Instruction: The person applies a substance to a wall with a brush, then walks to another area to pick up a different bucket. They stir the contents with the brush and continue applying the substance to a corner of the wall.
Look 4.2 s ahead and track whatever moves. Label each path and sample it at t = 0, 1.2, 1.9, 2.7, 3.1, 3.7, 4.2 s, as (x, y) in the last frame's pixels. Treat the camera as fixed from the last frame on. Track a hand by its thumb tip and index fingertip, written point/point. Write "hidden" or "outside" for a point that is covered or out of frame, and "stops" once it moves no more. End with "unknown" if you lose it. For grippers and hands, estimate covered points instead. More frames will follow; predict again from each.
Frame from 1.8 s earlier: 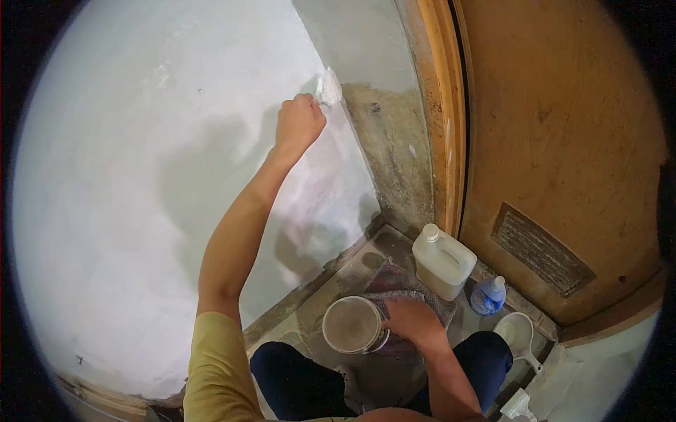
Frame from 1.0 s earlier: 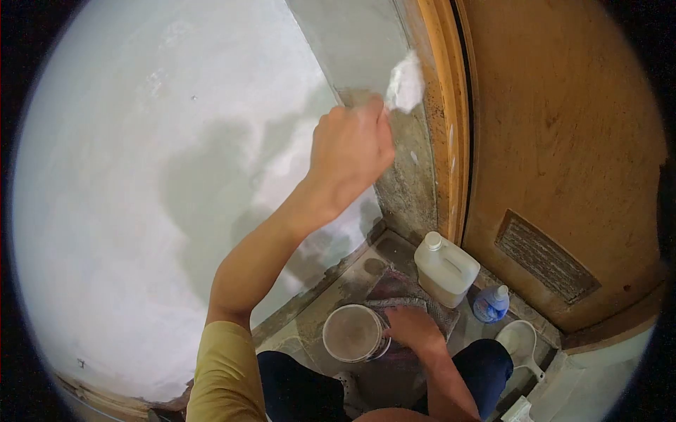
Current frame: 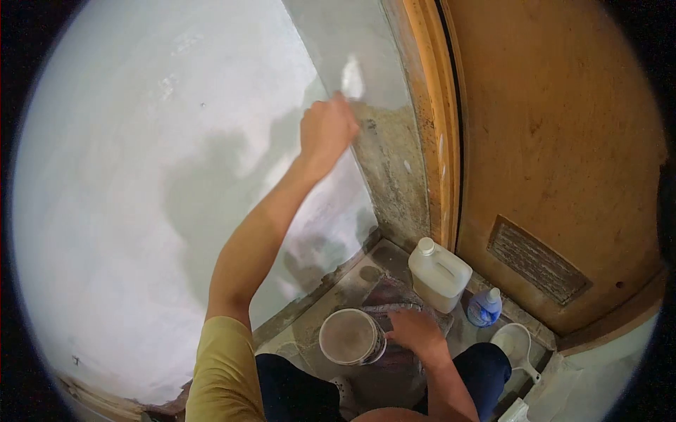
paint-covered brush: (352, 81) (327, 325) (353, 331) (358, 325) (361, 328) (362, 342) (324, 321)
left hand: (344, 105)/(339, 103) (320, 317)/(319, 313) (345, 341)/(345, 340) (352, 337)/(352, 337) (356, 338)/(361, 329) (354, 337)/(361, 335) (293, 318)/(301, 313)
right hand: (388, 331)/(397, 317) (381, 376)/(388, 361) (383, 350)/(386, 342) (389, 342)/(386, 333) (389, 341)/(391, 334) (391, 342)/(396, 335) (397, 345)/(404, 340)

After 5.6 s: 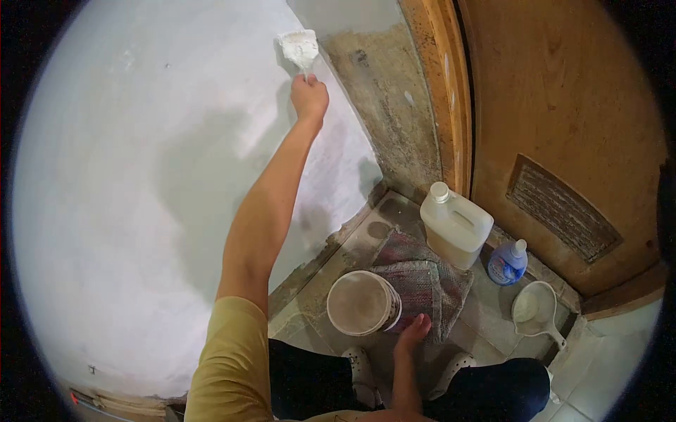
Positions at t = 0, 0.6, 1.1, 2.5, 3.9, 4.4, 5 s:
paint-covered brush: (300, 52) (315, 56) (316, 53) (310, 247) (307, 335) (277, 421) hidden
white paint bucket with handle: (362, 303) (362, 303) (362, 303) (364, 304) (379, 324) outside hidden
left hand: (312, 73)/(313, 76) (316, 80)/(310, 80) (319, 71)/(311, 73) (298, 282)/(309, 283) (309, 376)/(305, 383) outside unknown
right hand: (422, 312)/(423, 311) (422, 315)/(420, 314) (425, 313)/(425, 313) (400, 312)/(396, 312) (358, 339)/(364, 330) outside unknown

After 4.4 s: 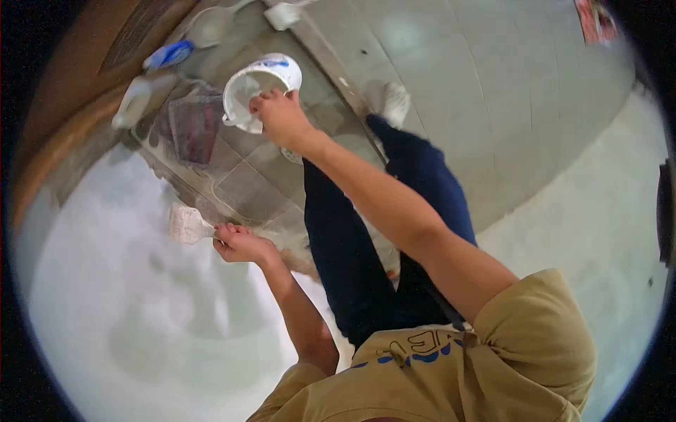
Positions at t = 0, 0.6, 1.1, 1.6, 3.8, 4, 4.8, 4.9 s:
white paint bucket with handle: (261, 93) (409, 24) (473, 56) (571, 67) hidden hidden hidden hidden
right hand: (268, 116)/(257, 110) (401, 22)/(405, 13) (493, 64)/(498, 71) (600, 67)/(595, 75) unknown

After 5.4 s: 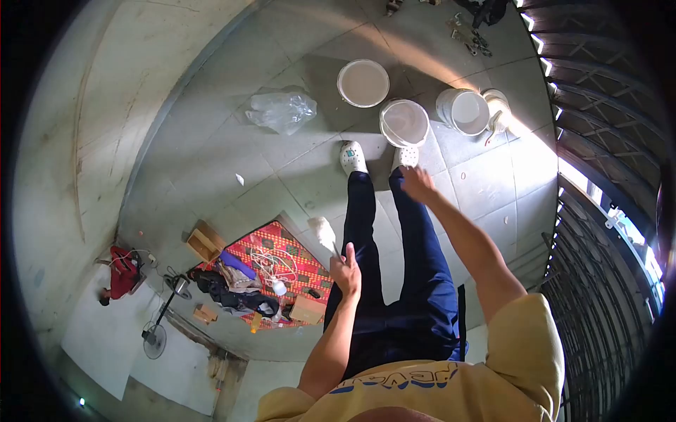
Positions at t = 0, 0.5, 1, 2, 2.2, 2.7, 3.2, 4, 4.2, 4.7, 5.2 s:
paint-covered brush: (325, 235) (313, 259) (319, 139) (331, 41) (330, 24) (358, 25) (360, 33) (356, 31) (358, 31) (364, 32) (378, 40)
white bucket with blue print: (362, 83) (362, 83) (362, 83) (371, 48) (379, 30) (397, 38) (395, 53) (395, 53) (395, 53) (396, 54) (402, 63)
left hand: (351, 244)/(345, 260) (335, 278)/(328, 286) (340, 145)/(344, 151) (337, 48)/(345, 49) (339, 34)/(348, 31) (365, 35)/(367, 31) (368, 42)/(361, 41) (361, 38)/(357, 45) (362, 37)/(357, 45) (368, 38)/(365, 42) (383, 52)/(378, 49)
right hand: (403, 184)/(403, 170) (400, 267)/(406, 266) (405, 155)/(404, 150) (405, 37)/(391, 42) (414, 29)/(407, 24) (422, 39)/(419, 35) (489, 77)/(490, 74) (494, 123)/(488, 121) (497, 125)/(490, 122) (479, 93)/(480, 87) (435, 66)/(420, 62)

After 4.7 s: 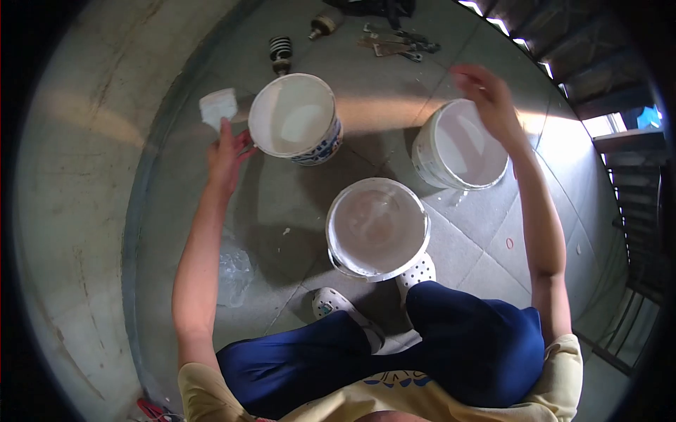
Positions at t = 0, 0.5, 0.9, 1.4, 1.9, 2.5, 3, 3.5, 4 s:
paint-covered brush: (220, 112) (212, 102) (157, 64) (77, 74) hidden hidden hidden hidden hidden
white bucket with blue print: (296, 118) (293, 120) (294, 94) (344, 94) (386, 109) (400, 78) (384, 90) (399, 108) (396, 116)
left hand: (223, 116)/(238, 127) (221, 116)/(241, 123) (163, 104)/(200, 122) (53, 186)/(158, 162) unknown
right hand: (459, 77)/(453, 69) (342, 79)/(327, 99) (395, 127)/(374, 80) (351, 199)/(363, 120) unknown

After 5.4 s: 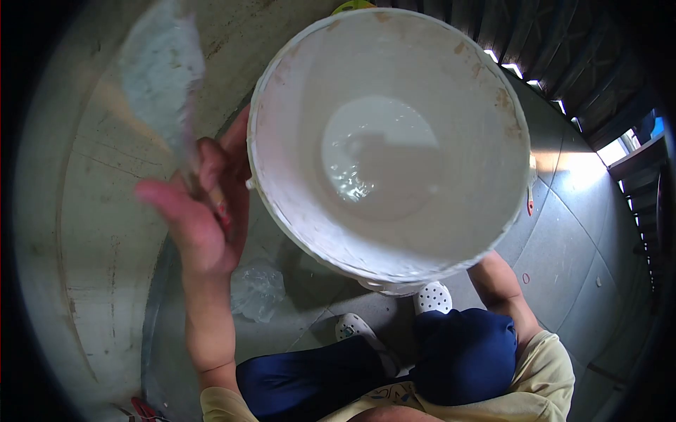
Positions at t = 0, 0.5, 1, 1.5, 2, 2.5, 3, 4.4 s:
paint-covered brush: (169, 90) (201, 99) (160, 99) (162, 99) (175, 97) hidden hidden hidden
white bucket with blue print: (388, 146) (383, 134) (386, 137) (389, 143) (393, 144) outside hidden hidden
left hand: (128, 188)/(208, 187) (162, 174)/(233, 181) (133, 225)/(219, 197) (133, 215)/(219, 200) (144, 215)/(228, 201) unknown

